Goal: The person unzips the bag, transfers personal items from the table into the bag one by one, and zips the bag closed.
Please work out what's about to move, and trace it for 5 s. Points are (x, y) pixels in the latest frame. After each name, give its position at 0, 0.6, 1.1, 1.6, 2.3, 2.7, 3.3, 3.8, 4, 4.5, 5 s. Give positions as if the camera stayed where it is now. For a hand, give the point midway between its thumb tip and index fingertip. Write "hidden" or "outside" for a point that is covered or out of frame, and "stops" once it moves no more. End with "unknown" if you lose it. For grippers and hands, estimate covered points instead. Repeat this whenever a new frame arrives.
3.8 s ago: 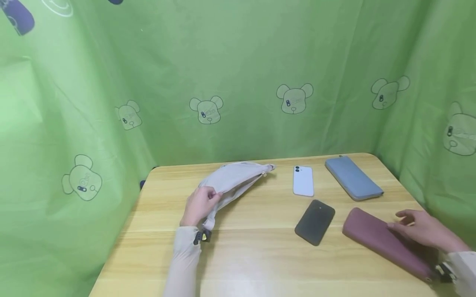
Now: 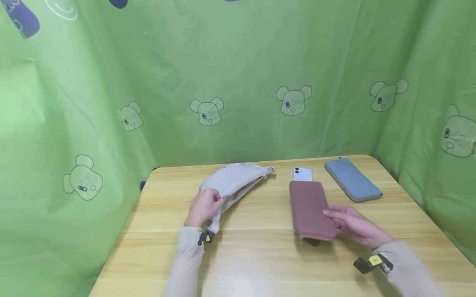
maroon zip wallet: (312, 210) (283, 213) (265, 212) (255, 206) (248, 201) (246, 197) (246, 195) (247, 194) (248, 193) (249, 195) (248, 198)
right hand: (333, 211) (302, 214) (284, 213) (274, 207) (266, 202) (265, 199) (266, 194) (268, 194) (267, 194) (266, 198) (264, 201)

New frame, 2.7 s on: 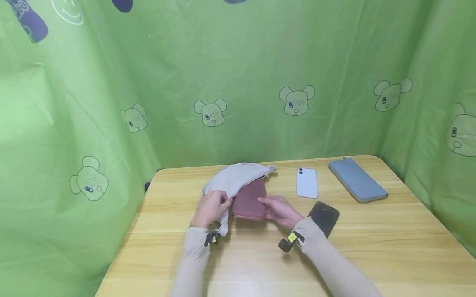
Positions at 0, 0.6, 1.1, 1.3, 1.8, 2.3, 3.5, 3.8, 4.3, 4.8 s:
left hand: (241, 203) (242, 202) (244, 202) (245, 203) (245, 207) (247, 203) (255, 198) (257, 199) (256, 198) (249, 203)
right hand: (269, 199) (270, 195) (271, 195) (270, 195) (269, 198) (268, 202) (261, 196) (259, 196) (260, 197) (266, 197)

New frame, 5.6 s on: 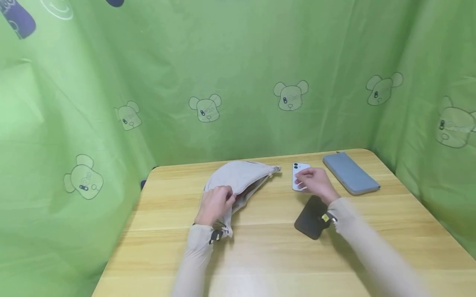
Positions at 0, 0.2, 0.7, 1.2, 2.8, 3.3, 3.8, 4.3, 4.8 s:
blue-gray long wallet: (351, 172) (351, 172) (351, 172) (351, 172) hidden (350, 180) stops
right hand: (307, 175) (326, 167) (364, 164) (384, 174) unknown

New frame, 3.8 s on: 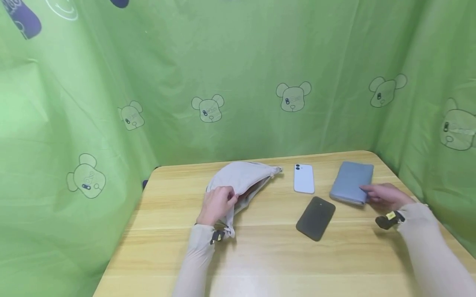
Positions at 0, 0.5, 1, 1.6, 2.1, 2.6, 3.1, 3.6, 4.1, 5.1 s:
blue-gray long wallet: (352, 182) (351, 183) (352, 182) (345, 179) (331, 181) (314, 189) (300, 197) (288, 203) (279, 207) (267, 205)
right hand: (371, 191) (370, 190) (373, 189) (369, 187) (356, 188) (341, 193) (325, 200) (312, 206) (303, 210) (292, 206)

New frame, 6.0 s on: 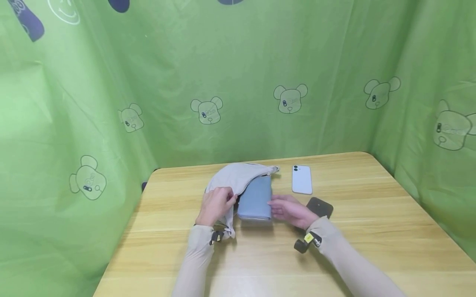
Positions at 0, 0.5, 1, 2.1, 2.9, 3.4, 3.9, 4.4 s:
blue-gray long wallet: (255, 198) (253, 194) (252, 193) (250, 193) (246, 191) hidden hidden hidden
left hand: (246, 198) (246, 197) (248, 198) (249, 194) (249, 192) (255, 192) (254, 194) (252, 197)
right hand: (280, 200) (275, 197) (271, 196) (265, 196) (257, 193) (256, 193) (257, 196) (268, 193)

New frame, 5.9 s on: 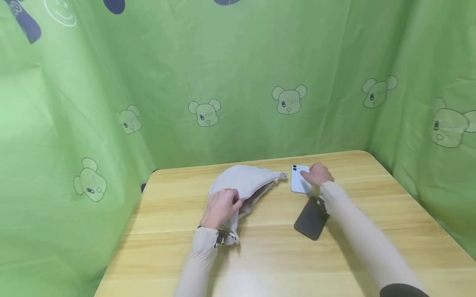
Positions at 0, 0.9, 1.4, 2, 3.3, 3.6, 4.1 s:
right hand: (316, 173) (309, 182) (310, 186) (316, 184) stops

